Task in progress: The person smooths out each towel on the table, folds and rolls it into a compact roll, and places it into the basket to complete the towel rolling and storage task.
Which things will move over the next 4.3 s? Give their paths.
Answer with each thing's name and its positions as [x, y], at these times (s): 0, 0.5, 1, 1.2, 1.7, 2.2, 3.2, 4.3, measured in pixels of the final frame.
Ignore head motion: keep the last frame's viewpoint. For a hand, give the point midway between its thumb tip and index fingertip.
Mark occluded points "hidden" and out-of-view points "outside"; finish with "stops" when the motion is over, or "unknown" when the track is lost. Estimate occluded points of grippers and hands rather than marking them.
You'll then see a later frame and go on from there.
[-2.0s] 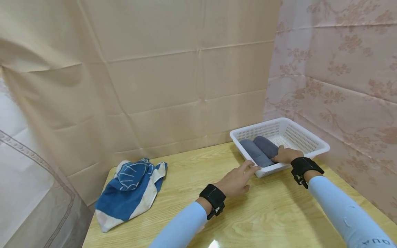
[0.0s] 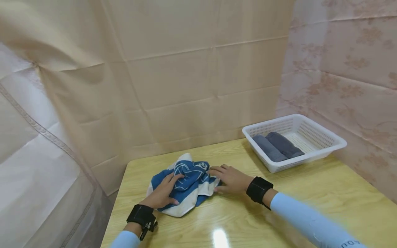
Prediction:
blue and white Doraemon towel: [185, 185] [184, 187] [203, 188] [200, 188] [194, 184] [193, 189] [197, 199] [201, 193]
left hand: [182, 188] [176, 183] [168, 187] [178, 191] [170, 192] [164, 190] [168, 187] [165, 188]
right hand: [212, 179] [211, 189] [239, 188] [219, 183] [219, 170] [209, 179] [216, 156] [242, 159]

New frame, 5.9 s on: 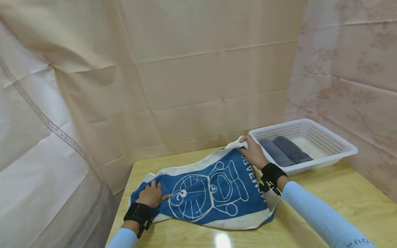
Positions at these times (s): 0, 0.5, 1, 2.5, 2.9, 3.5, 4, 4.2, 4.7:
blue and white Doraemon towel: [205, 193] [207, 193] [211, 190] [214, 198] [213, 196] [218, 194] [229, 196] [227, 194] hidden
left hand: [165, 190] [166, 190] [155, 201] [150, 194] [140, 187] [147, 166] [194, 165] [202, 182] unknown
right hand: [238, 149] [235, 182] [200, 207] outside outside [171, 207] [234, 208] [234, 208] unknown

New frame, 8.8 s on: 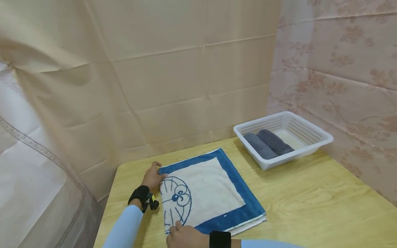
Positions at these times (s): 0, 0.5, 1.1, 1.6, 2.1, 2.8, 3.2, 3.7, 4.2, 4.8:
blue and white Doraemon towel: [208, 193] [209, 188] [224, 193] [212, 194] [203, 202] [202, 202] [202, 204] stops
left hand: [164, 170] [166, 152] [215, 156] [202, 171] [188, 174] [181, 169] [184, 172] [182, 171] stops
right hand: outside [190, 230] [257, 215] [245, 221] [215, 191] [200, 164] [203, 165] [206, 167] [208, 170] [204, 168]

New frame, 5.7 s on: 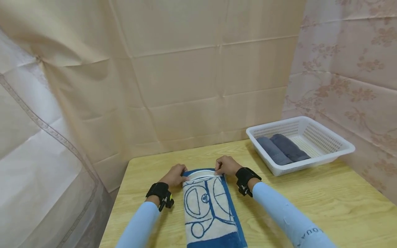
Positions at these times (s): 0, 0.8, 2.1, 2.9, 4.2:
blue and white Doraemon towel: [210, 207] [208, 207] [208, 208] [204, 199] [204, 198]

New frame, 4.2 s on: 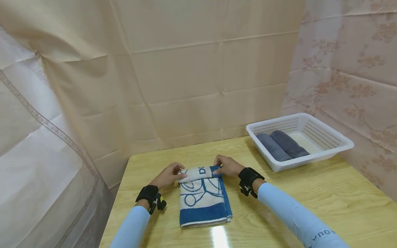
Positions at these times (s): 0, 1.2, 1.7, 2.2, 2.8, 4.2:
blue and white Doraemon towel: [203, 194] [204, 189] [203, 186] stops

